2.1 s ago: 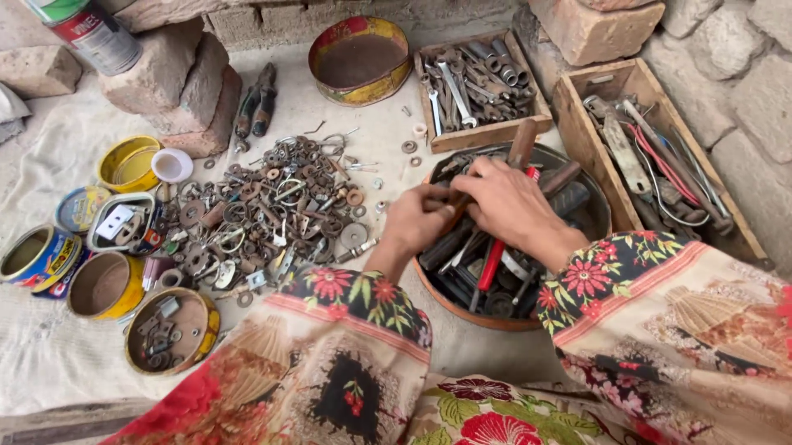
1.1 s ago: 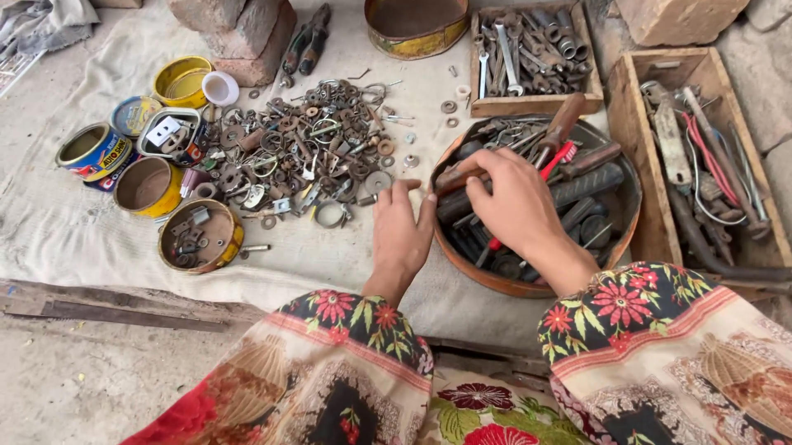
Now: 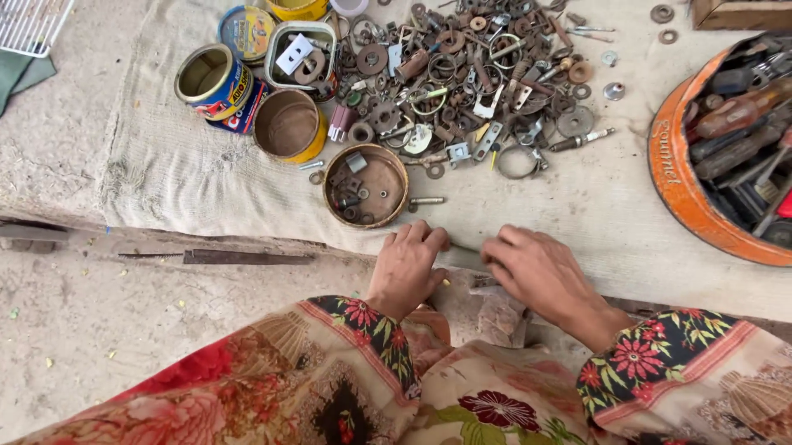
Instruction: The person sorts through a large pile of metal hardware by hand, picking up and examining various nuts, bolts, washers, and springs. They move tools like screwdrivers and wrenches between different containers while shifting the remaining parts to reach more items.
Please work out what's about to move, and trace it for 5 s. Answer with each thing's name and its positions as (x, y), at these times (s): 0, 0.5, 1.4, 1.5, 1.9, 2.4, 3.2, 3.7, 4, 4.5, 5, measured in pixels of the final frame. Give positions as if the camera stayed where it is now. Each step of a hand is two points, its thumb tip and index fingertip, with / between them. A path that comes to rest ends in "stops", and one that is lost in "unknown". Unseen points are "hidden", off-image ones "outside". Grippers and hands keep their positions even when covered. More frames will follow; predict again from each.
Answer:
pile of rusty nuts, bolts and washers: (464, 77) (464, 77) (464, 77) (464, 77) (464, 77) (486, 102) (476, 107) (465, 104) (458, 91) (443, 87) (443, 84)
off-white ground cloth: (445, 185) (452, 193) (456, 203) stops
left hand: (442, 273)/(444, 246) (435, 256)/(434, 250) (413, 170)/(412, 166) (406, 156)/(406, 150) (398, 100)/(394, 90) (458, 25)/(462, 8) (470, 44)/(469, 29) (468, 87)/(465, 61) (467, 84)/(458, 71) (538, 33)/(552, 55) (503, 29)/(508, 86)
right hand: (492, 268)/(488, 256) (495, 260)/(494, 252) (474, 143)/(470, 147) (468, 135)/(463, 135) (454, 78)/(457, 71) (487, 27)/outside (482, 40)/(496, 26) (479, 91)/(491, 54) (489, 95)/(494, 54) outside outside/(518, 3)

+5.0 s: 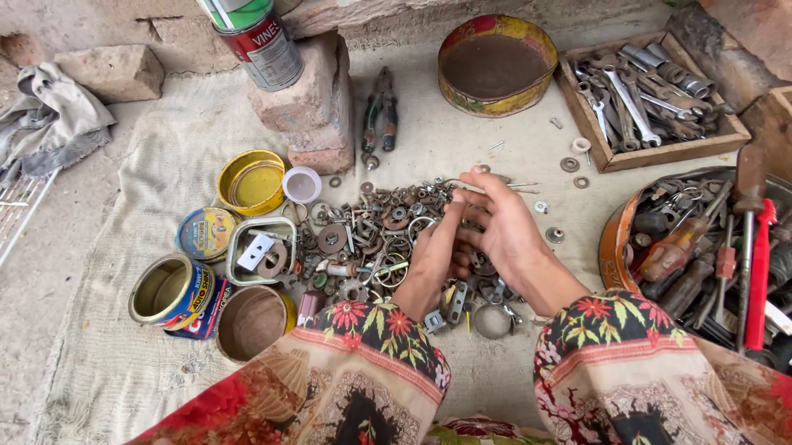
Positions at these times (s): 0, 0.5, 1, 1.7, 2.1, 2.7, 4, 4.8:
pile of rusty nuts, bolts and washers: (415, 245) (424, 242) (461, 230) (461, 230) (461, 230) (463, 221) (422, 236) (425, 268)
left hand: (457, 198)/(470, 235) (434, 212)/(418, 218) (494, 174)/(488, 160) (506, 175)/(505, 158) (502, 196)/(508, 185) (499, 193)/(507, 166) (474, 234)/(478, 218) (437, 301)/(421, 265)
right hand: (482, 172)/(464, 179) (517, 196)/(507, 197) (518, 160)/(531, 138) (516, 167)/(527, 142) (526, 194)/(543, 175) (507, 212)/(517, 201) (488, 236)/(499, 215) (511, 302)/(509, 287)

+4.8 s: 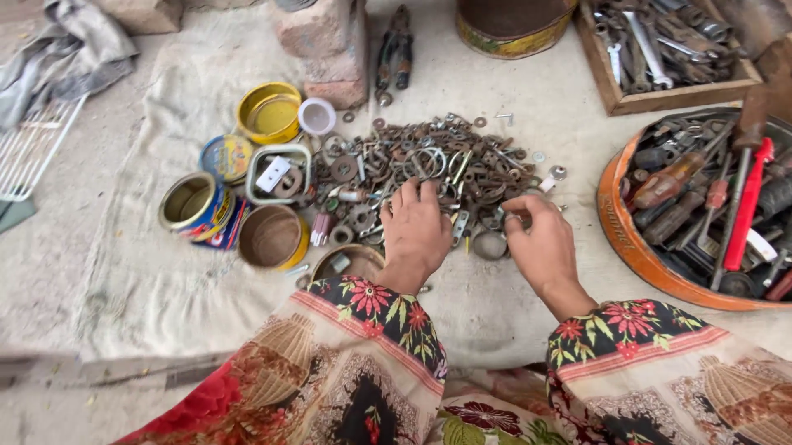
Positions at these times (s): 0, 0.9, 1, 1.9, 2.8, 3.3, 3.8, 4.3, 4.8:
small maroon part with white tip: (322, 227) hidden hidden (360, 197) outside outside outside outside outside
pile of rusty nuts, bolts and washers: (433, 173) (416, 174) stops
left hand: (442, 217)/(430, 184) (343, 226)/(342, 217) (357, 233)/(348, 217) (375, 194)/(346, 180) (745, 217)/(743, 187) (768, 257)/(776, 200) (758, 243)/(770, 187) (730, 220)/(732, 173) (461, 223)/(453, 211)
right hand: (510, 218)/(510, 206) (412, 231)/(415, 226) (408, 228)/(410, 223) (381, 211)/(385, 204) outside outside outside (789, 181)/(785, 176) (542, 206)/(544, 202)

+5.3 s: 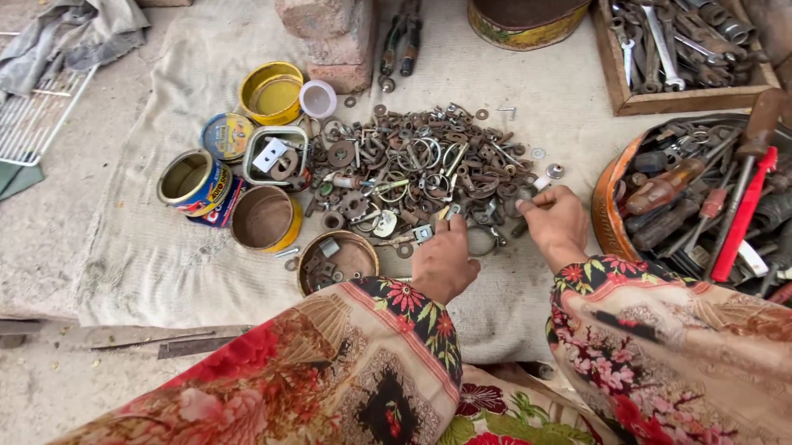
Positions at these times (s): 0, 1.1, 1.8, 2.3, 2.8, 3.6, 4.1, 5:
blue printed open tin can: (194, 182) (194, 182) (194, 182) (194, 182) (194, 182) (194, 182) (194, 182) (230, 163)
wide yellow and red round tin: (528, 19) (528, 19) (528, 19) (528, 19) (528, 19) outside (519, 22) (509, 12)
small square silver bracket: (423, 232) (423, 232) (423, 232) (433, 197) (504, 133) outside (475, 18) (475, 18)
metal hose clamp ring: (480, 240) (483, 208) hidden hidden hidden hidden hidden hidden
large flat grey washer: (525, 198) hidden hidden hidden (513, 169) outside hidden hidden
left hand: (476, 264)/(459, 236) (425, 200)/(406, 194) (390, 207)/(368, 209) (399, 195)/(407, 222) (442, 134)/(435, 139) (510, 55)/(505, 29) (497, 123)/(484, 89) (255, 157)/(252, 186)
right hand: (521, 205)/(537, 207) (504, 215)/(508, 224) (446, 222)/(467, 222) (453, 208)/(468, 211) (527, 150)/(500, 145) outside (515, 58)/(508, 68) (307, 154)/(308, 163)

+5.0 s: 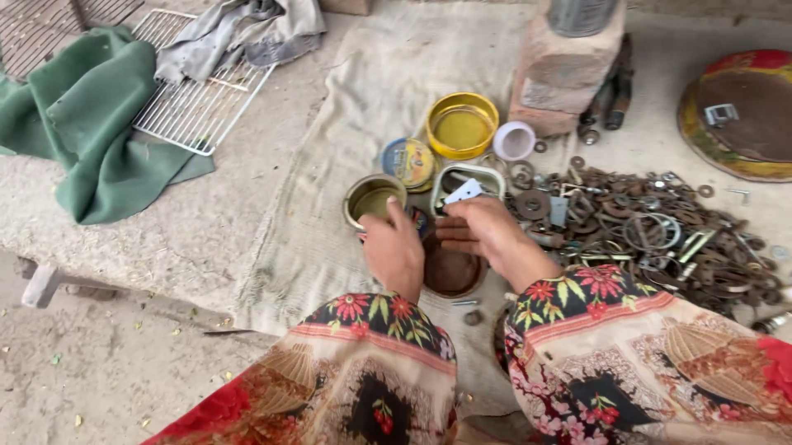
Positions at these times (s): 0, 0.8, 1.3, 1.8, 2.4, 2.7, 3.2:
blue printed open tin can: (377, 205) (442, 175) (683, 199) (759, 224) (744, 202) (773, 194) (773, 194)
left hand: (398, 200)/(381, 225) (433, 200)/(397, 179) (621, 226)/(595, 209) (646, 195)/(645, 188) (635, 198)/(623, 184) (631, 199)/(620, 185) (674, 191)/(660, 185)
right hand: (451, 207)/(444, 213) (456, 200)/(453, 215) (666, 229)/(636, 233) (715, 247)/(696, 247) (724, 234)/(690, 240) (743, 226)/(732, 232) (711, 201)/(694, 203)

